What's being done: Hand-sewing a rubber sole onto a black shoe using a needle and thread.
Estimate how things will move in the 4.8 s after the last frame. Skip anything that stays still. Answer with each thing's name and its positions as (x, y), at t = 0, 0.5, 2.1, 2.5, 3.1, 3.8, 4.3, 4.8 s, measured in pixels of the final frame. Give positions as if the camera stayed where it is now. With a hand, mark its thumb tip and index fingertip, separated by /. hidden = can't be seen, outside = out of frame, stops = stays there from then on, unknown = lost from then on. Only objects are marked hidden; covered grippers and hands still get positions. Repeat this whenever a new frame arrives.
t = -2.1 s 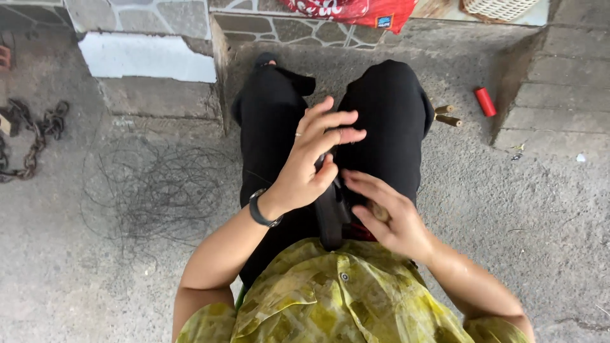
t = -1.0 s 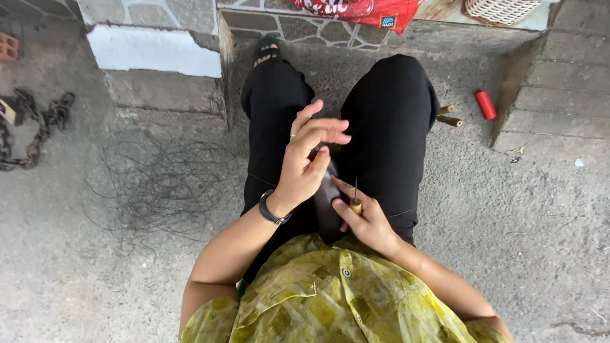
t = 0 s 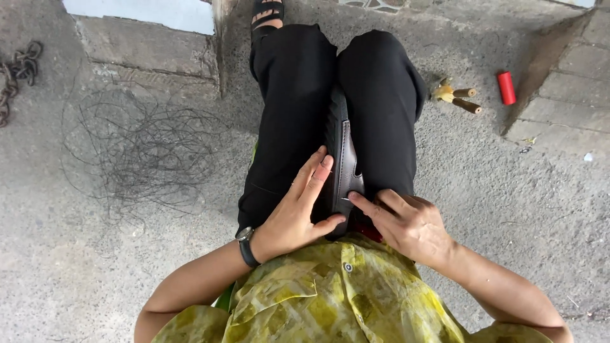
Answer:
black shoe with rubber sole: (342, 162) (343, 158) (338, 153) (342, 146) (344, 155) (345, 155) (328, 150) (364, 172)
wooden-handled sewing awl: (370, 204) (370, 204) (507, 218) (397, 232) (377, 198) (357, 196) (385, 208) (414, 221)
black sewing thread: hidden hidden (265, 203) (353, 210) hidden hidden hidden (275, 207)
left hand: (344, 217)/(333, 156) (337, 219)/(334, 160) (339, 221)/(334, 219) (325, 195)/(337, 208) (338, 206)/(339, 138) (341, 223)/(337, 147) (325, 210)/(312, 189) (365, 240)/(371, 231)
right hand: (376, 213)/(351, 196) (389, 210)/(353, 196) (488, 211)/(506, 199) (375, 225)/(365, 214) (385, 203)/(357, 186) (354, 204)/(350, 189) unknown

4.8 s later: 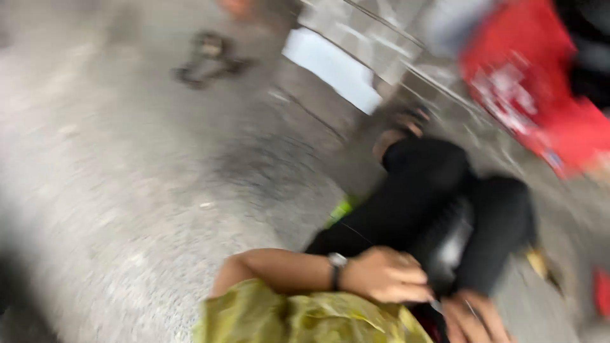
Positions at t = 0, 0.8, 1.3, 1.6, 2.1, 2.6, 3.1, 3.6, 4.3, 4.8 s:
black shoe with rubber sole: (448, 243) (456, 208) (439, 221) (440, 225) (438, 222) (438, 218) (440, 215) (442, 217) (443, 218) (450, 217)
wooden-handled sewing awl: (474, 313) (459, 301) (457, 265) (454, 267) (439, 260) (460, 277) (448, 272) (455, 279) (449, 274) (459, 297)
black sewing thread: (355, 232) (432, 262) (421, 211) (387, 188) (405, 211) (423, 235) (370, 210) (372, 209) (371, 210) (435, 256)
left hand: (424, 299)/(430, 296) (422, 234)/(409, 253) (424, 195)/(443, 174) (414, 265)/(450, 205) (411, 265)/(420, 222) (420, 240)/(414, 238) (425, 273)/(423, 267) (428, 276)/(415, 272) (425, 268)/(418, 267) (421, 248)/(427, 259)
right hand: (453, 309)/(446, 302) (440, 286)/(434, 273) (461, 275)/(443, 245) (456, 277)/(439, 250) (436, 266)/(437, 254) (451, 283)/(437, 256) (452, 282)/(446, 266) (433, 276)/(433, 269) (453, 281)/(442, 273) (446, 281)/(441, 265)

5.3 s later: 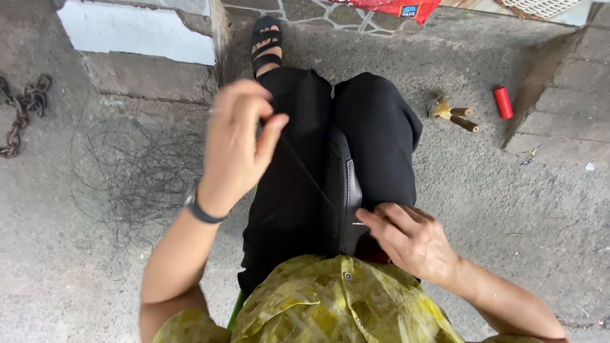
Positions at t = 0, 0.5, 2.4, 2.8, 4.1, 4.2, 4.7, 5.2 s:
wooden-handled sewing awl: (372, 225) (380, 225) (381, 232) (445, 261) (515, 239) (392, 230) (384, 235) (376, 218)
black sewing thread: (303, 167) hidden (280, 218) (387, 223) hidden hidden (323, 183) (270, 174)
left hand: (284, 118)/(267, 115) (283, 193)/(302, 176) (349, 247)/(346, 238) (351, 247)/(338, 244) (342, 247)/(327, 212) (335, 233)/(318, 220) (300, 116)/(324, 154) (342, 235)/(338, 171)
right hand: (378, 227)/(357, 210) (384, 229)/(357, 216) (389, 240)/(382, 225) (416, 267)/(400, 259) (479, 239)/(477, 211) (387, 244)/(388, 201) (367, 225)/(352, 219) (386, 225)/(358, 212)

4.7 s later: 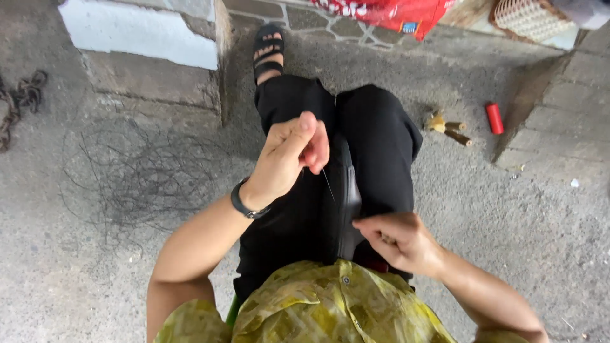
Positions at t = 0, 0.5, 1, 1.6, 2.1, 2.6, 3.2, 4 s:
wooden-handled sewing awl: (386, 237) (379, 220) (366, 214) (398, 226) (378, 242) (408, 211) (374, 232) (380, 231)
black sewing thread: (328, 184) (276, 174) (276, 174) (344, 215) (281, 214) (281, 215) (276, 212) (281, 214)
left hand: (311, 116)/(332, 155) (345, 237)/(345, 172) (350, 237)/(345, 177) (344, 221)/(335, 216) (357, 241)/(352, 243) (362, 240)/(367, 237) (348, 230)/(334, 240) (360, 234)/(362, 237)
right hand: (370, 227)/(355, 221) (388, 227)/(361, 214) (370, 221)/(359, 208) (388, 229)/(369, 212) (389, 240)/(380, 230) (413, 220)/(416, 216) (384, 234)/(380, 231) (389, 234)/(388, 234)

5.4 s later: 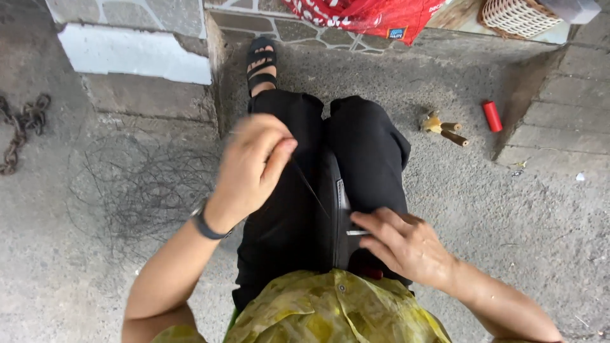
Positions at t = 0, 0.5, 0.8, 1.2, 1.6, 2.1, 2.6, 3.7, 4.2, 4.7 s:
wooden-handled sewing awl: (367, 232) (374, 230) (349, 223) (354, 229) (359, 229) (378, 231) (388, 234) (391, 249) (376, 226) (374, 223)
black sewing thread: (310, 189) hidden hidden hidden (325, 222) (332, 224) (332, 225) (353, 235) hidden hidden
left hand: (289, 147)/(298, 155) (339, 245)/(332, 188) (345, 246)/(339, 187) (274, 187)/(255, 171) (327, 237)/(326, 230) (339, 251)/(328, 224) (338, 239)/(329, 221) (328, 223)/(345, 232) (322, 207)/(318, 166) (342, 234)/(337, 187)
right hand: (365, 240)/(356, 218) (377, 230)/(349, 221) (361, 227)/(352, 222) (353, 242)/(354, 230) (354, 236)/(356, 221) (362, 234)/(357, 222) (381, 235)/(359, 222) (368, 251)/(360, 245) (376, 230)/(355, 216) (381, 225)/(354, 214)

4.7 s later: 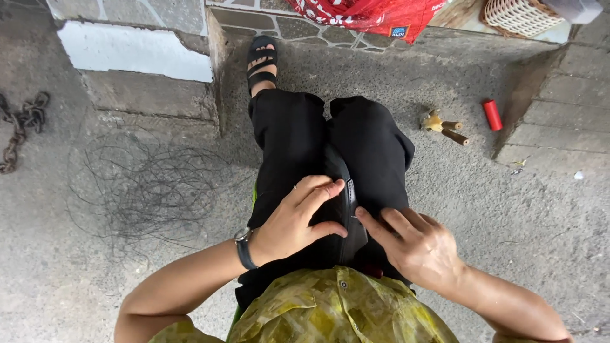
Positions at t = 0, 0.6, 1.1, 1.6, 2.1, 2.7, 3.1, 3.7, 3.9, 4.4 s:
wooden-handled sewing awl: (379, 221) (355, 225) (354, 232) (371, 232) (373, 263) (375, 253) (377, 242) (376, 227) (356, 221) (358, 225)
black sewing thread: hidden (324, 221) (325, 228) (341, 229) (280, 223) (306, 202) (324, 188) (292, 208) (282, 214) (260, 228)
left hand: (347, 231)/(343, 185) (316, 224)/(332, 229) (322, 233)/(313, 219) (343, 242)/(336, 219) (347, 246)/(362, 243) (342, 247)/(322, 239) (298, 109)/(309, 156) (345, 238)/(336, 193) (351, 236)/(338, 189) (335, 233)/(325, 219)
right hand: (386, 222)/(360, 212) (355, 234)/(360, 222) (348, 241)/(357, 227) (370, 241)/(367, 226) (391, 263)/(373, 249) (371, 259)/(369, 227) (364, 231)/(355, 224) (384, 236)/(355, 219) (369, 228)/(352, 214) (358, 235)/(361, 220)

